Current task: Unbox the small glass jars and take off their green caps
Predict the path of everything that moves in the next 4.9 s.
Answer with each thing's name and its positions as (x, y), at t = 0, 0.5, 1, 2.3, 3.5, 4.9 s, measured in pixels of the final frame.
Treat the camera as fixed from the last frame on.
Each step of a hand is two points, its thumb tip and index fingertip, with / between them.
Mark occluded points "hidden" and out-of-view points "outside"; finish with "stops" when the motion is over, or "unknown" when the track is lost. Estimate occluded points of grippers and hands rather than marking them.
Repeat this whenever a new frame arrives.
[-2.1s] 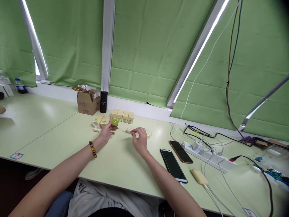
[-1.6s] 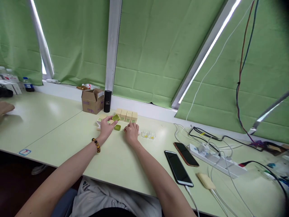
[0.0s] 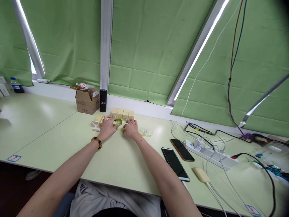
left hand: (118, 125)/(118, 120) (118, 125)/(119, 120) (120, 127)/(121, 123) (126, 131)/(127, 125) (127, 130)/(128, 128) (126, 129)/(125, 129)
right hand: (123, 131)/(124, 129) (123, 131)/(123, 128) (130, 133)/(128, 129) (136, 133)/(135, 130) (137, 133)/(136, 127) (137, 133)/(136, 127)

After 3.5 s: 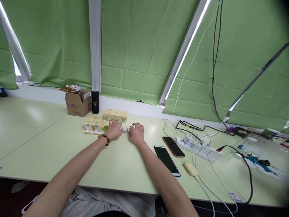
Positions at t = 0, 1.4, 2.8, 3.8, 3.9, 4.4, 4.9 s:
left hand: (121, 131)/(121, 128) (119, 130)/(119, 130) (107, 130)/(109, 126) (113, 133)/(114, 134) (113, 134)/(115, 135) (113, 135)/(114, 137) (113, 135)/(114, 137)
right hand: (131, 133)/(130, 127) (130, 134)/(130, 127) (112, 138)/(113, 136) (137, 136)/(137, 131) (136, 142)/(136, 137) (134, 139)/(136, 135) (134, 138)/(137, 136)

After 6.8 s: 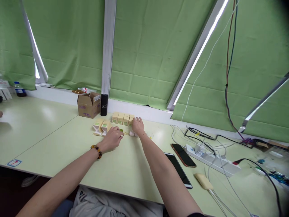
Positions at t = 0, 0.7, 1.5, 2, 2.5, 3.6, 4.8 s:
small beige carton with green label: (132, 118) (128, 138) (128, 141) stops
left hand: (122, 137)/(123, 138) (118, 133)/(121, 130) (115, 139)/(121, 133) (127, 146)/(124, 138) (128, 147)/(123, 142) (127, 142)/(129, 137) (125, 145)/(132, 136)
right hand: (134, 125)/(133, 120) (131, 137)/(132, 131) (137, 143)/(136, 138) (136, 145)/(134, 138) (133, 146)/(132, 136) (132, 142)/(134, 132) (137, 139)/(132, 134)

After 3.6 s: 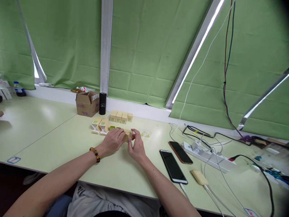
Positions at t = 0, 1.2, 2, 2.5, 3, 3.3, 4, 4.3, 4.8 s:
green jar cap: hidden hidden hidden (131, 132) (125, 144) stops
small glass jar: hidden hidden hidden (130, 133) (124, 148) stops
small beige carton with green label: (127, 135) (127, 137) (125, 139) (121, 131) (117, 124) (120, 123) (130, 130) stops
left hand: (124, 140)/(126, 134) (122, 142)/(129, 133) (124, 142)/(131, 135) (120, 136)/(126, 126) (116, 126)/(115, 118) (115, 126)/(118, 122) (121, 131)/(125, 125) (124, 136)/(125, 126) (125, 137)/(125, 126)
right hand: (129, 139)/(131, 130) (134, 137)/(129, 132) (128, 140)/(128, 141) (137, 131)/(137, 134) (127, 141)/(125, 142) (127, 140)/(126, 138) (131, 134)/(130, 132) stops

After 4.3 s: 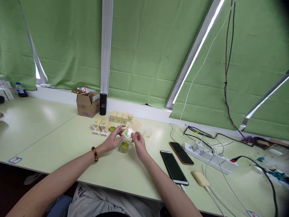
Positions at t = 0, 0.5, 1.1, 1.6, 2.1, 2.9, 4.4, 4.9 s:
small beige carton with green label: (131, 130) (130, 130) (130, 131) (131, 130) (131, 130) (131, 128) (126, 126) (93, 136)
left hand: (124, 137)/(126, 126) (125, 137)/(126, 127) (124, 141)/(126, 128) (124, 142)/(127, 129) (124, 136)/(127, 131) (123, 134)/(124, 129) (121, 127)/(117, 133) (90, 134)/(81, 141)
right hand: (132, 133)/(132, 133) (130, 134)/(132, 131) (134, 132)/(133, 133) (135, 131)/(131, 133) (132, 133)/(129, 134) (133, 133)/(131, 133) (139, 136)/(136, 131) (138, 133)/(135, 133)

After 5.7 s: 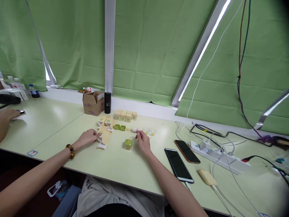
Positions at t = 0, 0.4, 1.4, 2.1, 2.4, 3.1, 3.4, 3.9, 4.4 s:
green jar cap: (129, 142) (129, 142) (132, 131) (134, 129) (137, 128) (136, 127) (133, 130) (132, 131) (130, 129)
small glass jar: (128, 146) (128, 146) (133, 135) (134, 132) (138, 133) (136, 131) (135, 133) stops
left hand: (102, 134)/(95, 140) (101, 126)/(98, 128) (133, 133)/(132, 131) (128, 129)/(130, 127) (129, 130)/(131, 129) (130, 131)/(132, 130) (135, 135)/(135, 130) (136, 137)/(136, 131) (128, 125)/(127, 128)
right hand: (138, 133)/(135, 133) (139, 133)/(136, 133) (137, 132)/(135, 133) (136, 133)/(137, 128) (142, 131)/(140, 128) (138, 132)/(140, 127) (134, 137)/(137, 129) stops

